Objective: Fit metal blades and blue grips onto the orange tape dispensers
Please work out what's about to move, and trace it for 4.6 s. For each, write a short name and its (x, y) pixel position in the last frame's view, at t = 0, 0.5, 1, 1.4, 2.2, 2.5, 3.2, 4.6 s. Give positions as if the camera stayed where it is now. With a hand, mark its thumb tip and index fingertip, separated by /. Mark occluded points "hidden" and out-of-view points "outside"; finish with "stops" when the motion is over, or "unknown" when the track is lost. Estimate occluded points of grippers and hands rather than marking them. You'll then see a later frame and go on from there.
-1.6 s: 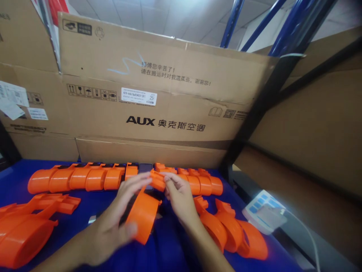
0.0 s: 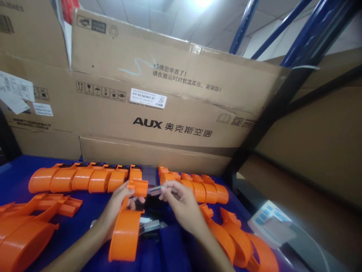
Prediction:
orange tape dispenser: (127, 227) (133, 232) (136, 235) (137, 239) (129, 233) (133, 234) (142, 239) (135, 237)
metal blade: (156, 190) (158, 186) (154, 185) (148, 187) (142, 182) (144, 180) (148, 184) (146, 184)
black plastic insert: hidden hidden hidden hidden hidden (158, 203) (152, 192) (145, 189)
left hand: (137, 188)/(138, 190) (141, 188)/(142, 189) (143, 191)/(144, 180) (146, 198)/(145, 180) (135, 188)/(144, 202) (141, 185)/(145, 191) (151, 198)/(148, 185) (145, 195)/(142, 182)
right hand: (161, 187)/(160, 192) (164, 182)/(162, 187) (159, 187)/(155, 191) (155, 196)/(150, 206) (157, 214)/(158, 211) (160, 203)/(161, 204) (157, 197)/(152, 188) (176, 198)/(172, 199)

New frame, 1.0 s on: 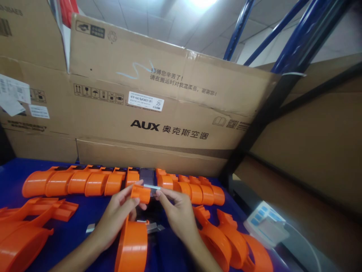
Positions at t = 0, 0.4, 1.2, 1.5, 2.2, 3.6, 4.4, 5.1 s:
orange tape dispenser: (133, 239) (134, 243) (126, 237) (130, 237) (139, 242) (132, 240) (135, 241) (142, 243)
metal blade: (151, 187) (145, 190) (140, 185) (142, 182) (145, 187) (143, 186) (145, 188) (140, 190)
black plastic insert: hidden hidden hidden (155, 205) (149, 194) (142, 192) (144, 194) (140, 196)
left hand: (140, 193)/(142, 182) (143, 201)/(142, 182) (133, 190)/(141, 205) (138, 188)/(142, 193) (148, 200)/(146, 187) (142, 198)/(140, 184) (144, 199)/(142, 186) (148, 201)/(146, 191)
right hand: (157, 190)/(152, 193) (152, 198)/(147, 209) (154, 217)/(156, 214) (157, 206)/(158, 206) (154, 200)/(149, 191) (173, 200)/(169, 201) (161, 190)/(160, 187) (152, 195)/(159, 197)

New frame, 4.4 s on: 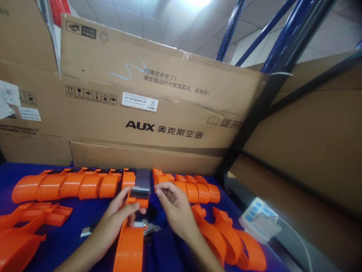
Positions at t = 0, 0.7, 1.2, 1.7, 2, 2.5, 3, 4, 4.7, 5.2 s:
orange tape dispenser: (130, 243) (137, 244) (132, 242) (131, 241) (130, 239) (131, 239) (131, 239) (130, 248) (125, 247) (126, 248)
small blue side cap: hidden (153, 196) (158, 194) (155, 192) (149, 197) (146, 202) (145, 203) (142, 207) (135, 199) (136, 201)
left hand: (140, 199)/(137, 187) (143, 201)/(141, 192) (140, 198)/(137, 189) (141, 197)/(138, 187) (140, 196)/(137, 186) (141, 197)/(139, 186) (141, 198)/(138, 186) (145, 206)/(149, 194) (136, 197)/(143, 189) (138, 199)/(144, 190)
right hand: (156, 190)/(155, 187) (147, 195)/(154, 197) (155, 194)/(152, 196) (155, 195)/(151, 185) (148, 201)/(150, 206) (147, 203)/(149, 210) (145, 205)/(148, 212) (149, 199)/(154, 195) (164, 225)/(163, 222) (165, 230)/(165, 226)

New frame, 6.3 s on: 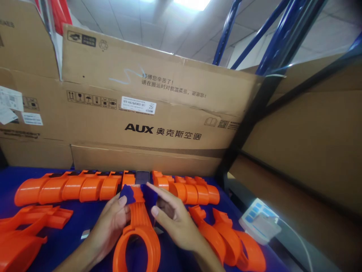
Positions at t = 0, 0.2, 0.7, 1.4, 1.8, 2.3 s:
orange tape dispenser: (137, 240) (138, 238) (149, 225) (144, 214) (139, 196) (136, 195)
small blue side cap: (127, 195) (127, 194) (131, 202) (128, 211) hidden hidden
blue plastic grip: (149, 196) (145, 196) (152, 198) (154, 202) (149, 205) (148, 205)
left hand: (129, 195)/(139, 185) (130, 195)/(136, 183) (134, 201)/(127, 182) (132, 211)/(128, 180) (137, 203)/(127, 183) (134, 202)/(124, 187)
right hand: (151, 208)/(147, 184) (148, 205)/(142, 183) (151, 205)/(149, 185) (147, 215)/(150, 184) (147, 214)/(150, 187) (144, 216)/(148, 189)

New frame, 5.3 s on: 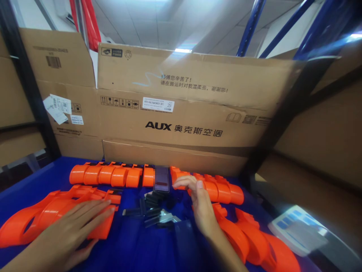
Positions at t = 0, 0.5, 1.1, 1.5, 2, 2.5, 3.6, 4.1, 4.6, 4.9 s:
orange tape dispenser: (71, 212) (102, 210) (140, 208) (169, 204) (151, 210) (148, 209) (152, 214) (154, 215) (158, 220) (152, 216)
metal blade: hidden hidden hidden hidden hidden hidden (176, 177) (173, 177) (165, 178) (163, 177)
right hand: (201, 180)/(175, 186) (201, 180)/(176, 187) (174, 182)/(169, 174) (185, 174)/(180, 185) (173, 187)/(175, 201) (172, 216)/(172, 216) (181, 177)/(181, 177) (177, 179)/(178, 180) (173, 186)/(167, 177) (176, 190)/(168, 182)

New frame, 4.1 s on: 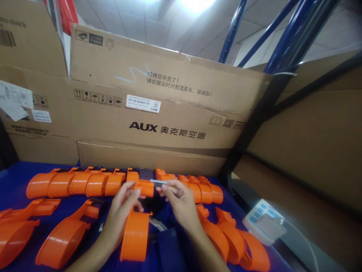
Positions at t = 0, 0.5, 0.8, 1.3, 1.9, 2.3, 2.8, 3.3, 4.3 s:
orange tape dispenser: (136, 230) (140, 236) (133, 231) (128, 224) (130, 227) (135, 226) (147, 237) (140, 240) (136, 238)
metal blade: (158, 182) (149, 183) (147, 182) (140, 176) (144, 179) (142, 178) (148, 184) stops
black plastic insert: hidden hidden hidden hidden (157, 211) (162, 186) (153, 188) (147, 190) (145, 189)
left hand: (140, 188)/(137, 182) (143, 193)/(142, 188) (140, 188)/(138, 184) (135, 183)/(132, 184) (137, 185)/(136, 185) (137, 185)/(134, 180) (148, 196)/(144, 186) (147, 197)/(145, 187) (143, 193)/(140, 184)
right hand: (162, 185)/(163, 184) (157, 192)/(152, 182) (160, 195)/(152, 187) (163, 202)/(156, 202) (162, 211)/(158, 207) (165, 190)/(163, 185) (161, 193)/(156, 186) (165, 189)/(160, 182) (168, 209)/(166, 206)

